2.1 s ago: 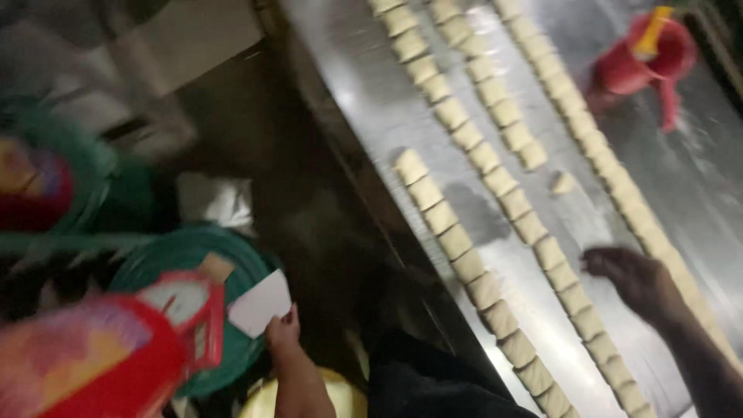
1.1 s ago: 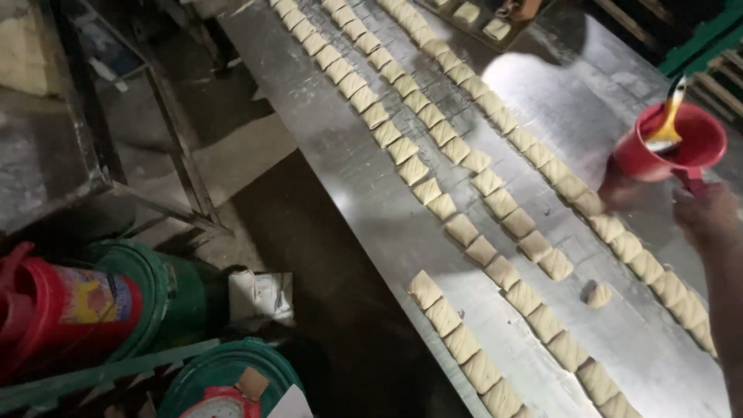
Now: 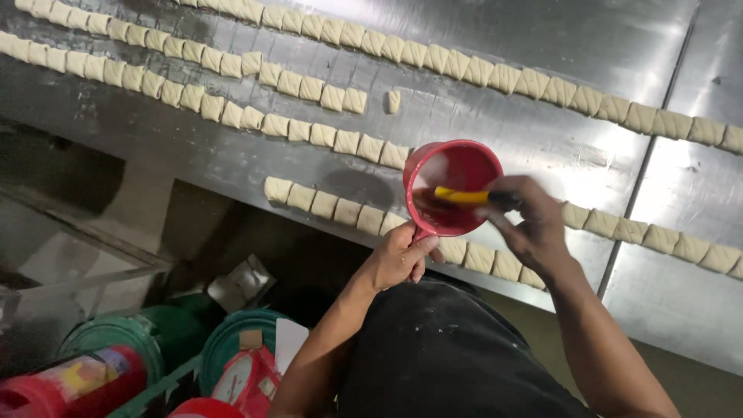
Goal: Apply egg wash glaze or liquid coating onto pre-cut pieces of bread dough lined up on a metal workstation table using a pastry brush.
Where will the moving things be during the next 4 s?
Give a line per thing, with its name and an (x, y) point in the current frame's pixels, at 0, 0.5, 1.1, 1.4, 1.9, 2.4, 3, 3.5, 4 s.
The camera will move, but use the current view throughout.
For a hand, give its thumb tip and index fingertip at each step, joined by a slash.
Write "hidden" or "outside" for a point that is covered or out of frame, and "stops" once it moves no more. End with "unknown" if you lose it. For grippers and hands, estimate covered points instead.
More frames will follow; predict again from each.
red plastic dipper: (453, 187) (450, 177) (241, 108) (180, 97) (90, 62) outside outside outside outside
yellow-handled brush: (462, 197) (500, 172) (223, 84) (132, 70) (141, 68) (14, 27) (100, 61) (157, 88) (123, 80)
left hand: (435, 239)/(440, 237) (431, 229)/(430, 219) (259, 166)/(270, 149) (208, 155)/(217, 146) (128, 117)/(140, 116) outside outside outside outside
right hand: (478, 211)/(493, 185) (490, 181)/(505, 168) (301, 120)/(314, 114) (228, 108)/(231, 96) (227, 90)/(235, 88) (51, 34)/(62, 34) (132, 83)/(138, 85) (219, 110)/(219, 110) (191, 112)/(196, 116)

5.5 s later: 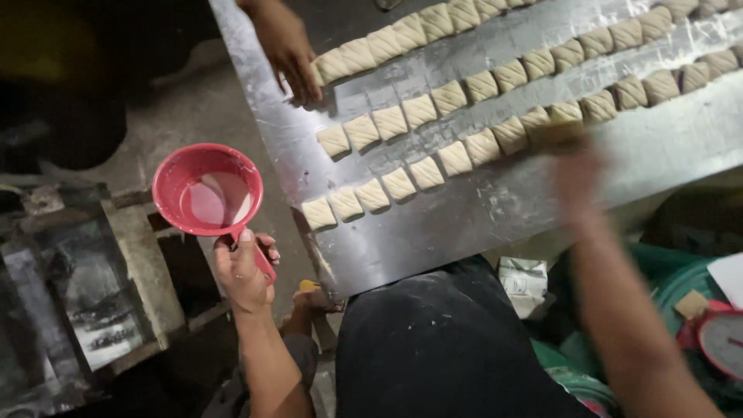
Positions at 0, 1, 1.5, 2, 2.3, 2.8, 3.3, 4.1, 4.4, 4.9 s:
red plastic dipper: (208, 190) (585, 115) (603, 105) (380, 123) (275, 176) (324, 199) (366, 159) (298, 205) (281, 229) (449, 135)
yellow-handled brush: (562, 135) (712, 99) (685, 91) (501, 97) (368, 129) (699, 12) (449, 99) (361, 117) (433, 98) outside
left hand: (243, 232)/(244, 229) (590, 183)/(571, 170) (605, 174)/(586, 162) (418, 176)/(406, 168) (323, 222)/(315, 217) (365, 234)/(355, 227) (403, 203)/(393, 198) (347, 248)/(338, 240) (332, 267)/(326, 264) (481, 184)/(469, 181)
right hand: (554, 151)/(559, 144) (716, 101)/(728, 85) (667, 95)/(678, 84) (506, 92)/(502, 89) (364, 124)/(369, 130) (688, 14)/(689, 18) (463, 115)/(470, 106) (360, 111)/(363, 113) (434, 92)/(441, 96) outside

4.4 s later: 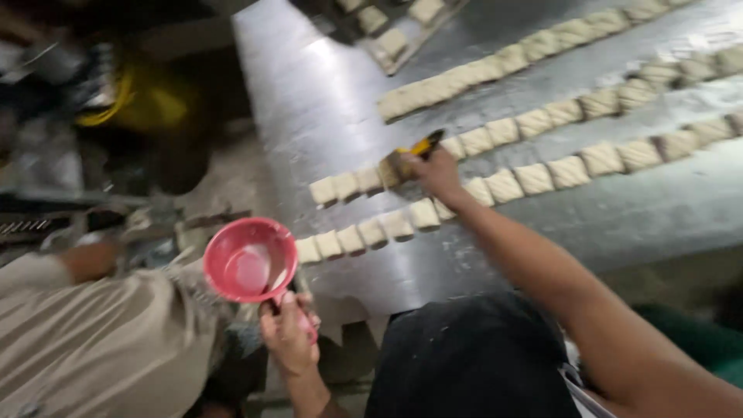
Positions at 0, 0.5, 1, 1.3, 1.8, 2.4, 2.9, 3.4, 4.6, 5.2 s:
red plastic dipper: (251, 260) (392, 196) (644, 119) (650, 119) (675, 109) outside (741, 124) outside outside outside
yellow-handled brush: (410, 159) outside (691, 110) (706, 102) outside outside outside outside outside outside
left hand: (287, 296)/(286, 293) (419, 239)/(413, 235) (653, 191)/(631, 177) (659, 190)/(638, 176) (666, 179)/(651, 164) (742, 158)/(725, 151) outside outside outside outside
right hand: (408, 155)/(419, 157) outside (673, 118)/(688, 107) (691, 112)/(702, 104) outside outside outside outside outside outside

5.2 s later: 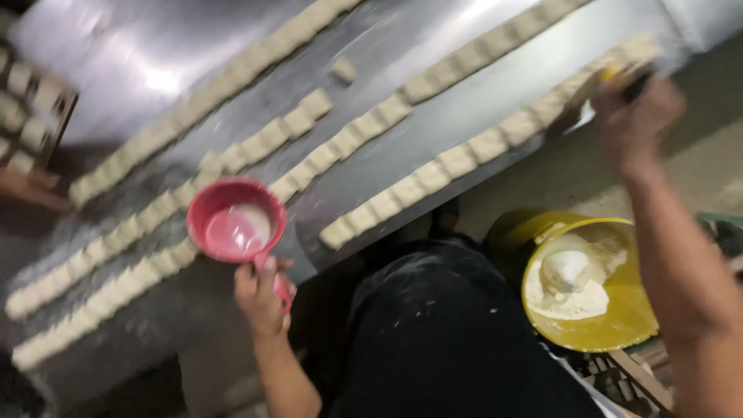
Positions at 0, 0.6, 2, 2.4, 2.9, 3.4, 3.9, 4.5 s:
red plastic dipper: (237, 219) (174, 248) (293, 184) (177, 241) (161, 280) (161, 279) (152, 305) (168, 280)
yellow-handled brush: (611, 86) (351, 220) (339, 146) (295, 175) (533, 28) (275, 204) (309, 157) (413, 99)
left hand: (268, 260)/(266, 259) (212, 286)/(208, 279) (321, 232)/(310, 220) (223, 273)/(220, 270) (204, 303)/(202, 299) (204, 304)/(203, 299) (190, 328)/(188, 322) (203, 311)/(200, 304)
right hand: (604, 100)/(608, 91) (346, 224)/(354, 215) (325, 152)/(339, 138) (296, 173)/(299, 169) (512, 36)/(519, 36) (307, 201)/(290, 189) (310, 160)/(312, 151) (419, 116)/(412, 110)

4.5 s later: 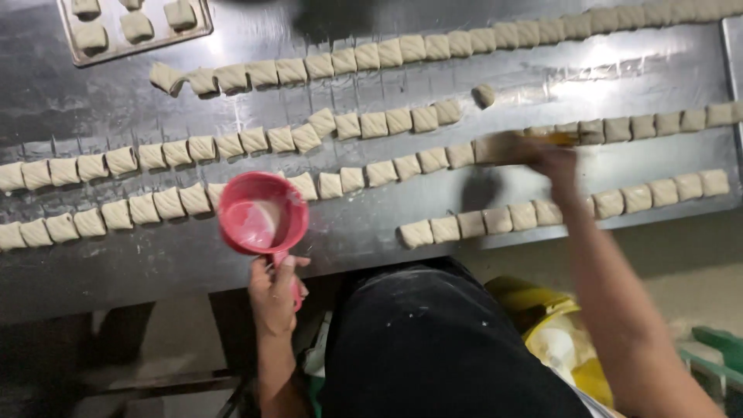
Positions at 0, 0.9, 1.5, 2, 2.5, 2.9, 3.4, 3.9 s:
red plastic dipper: (264, 214) (457, 178) (408, 223) (330, 275) (236, 417) outside outside outside
yellow-handled brush: (532, 144) (501, 157) (426, 201) (343, 253) (233, 392) outside (130, 409) outside
small dough end piece: (483, 95) (483, 95) (491, 89) (396, 188) (237, 354) outside hidden hidden
left hand: (288, 259)/(281, 251) (472, 228)/(463, 219) (434, 274)/(424, 257) (366, 310)/(363, 299) outside/(262, 404) outside outside outside
right hand: (529, 160)/(526, 153) (497, 168)/(497, 151) (496, 87)/(492, 72) unknown

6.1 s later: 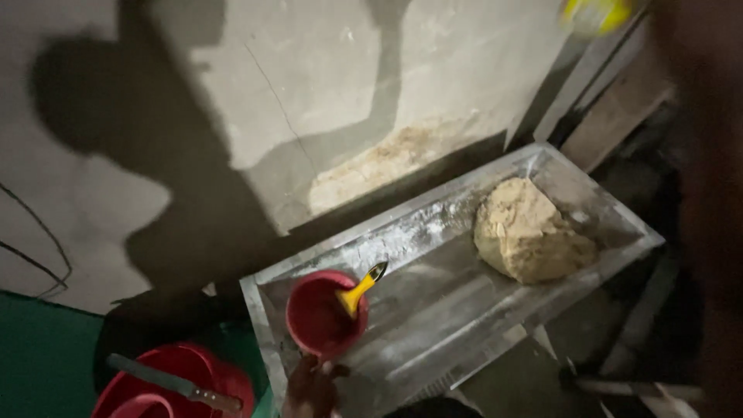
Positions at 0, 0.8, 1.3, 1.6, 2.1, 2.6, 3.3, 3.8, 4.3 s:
red plastic dipper: (327, 313) (369, 328) (373, 325) (369, 327) (370, 329) (370, 331) (364, 336) (367, 337) (368, 342)
yellow-handled brush: (355, 295) (403, 320) (397, 333) (393, 332) (393, 332) (392, 332) (387, 332) (390, 334) (391, 338)
tin can with red and yellow label: hidden (434, 258) (390, 307) (377, 302) (377, 299) (372, 294) (362, 294) stops
left hand: (329, 358)/(323, 350) (355, 381)/(361, 379) (361, 374)/(369, 370) (358, 374)/(368, 371) (356, 377)/(366, 373) (356, 376)/(368, 374) (350, 383)/(363, 379) stops

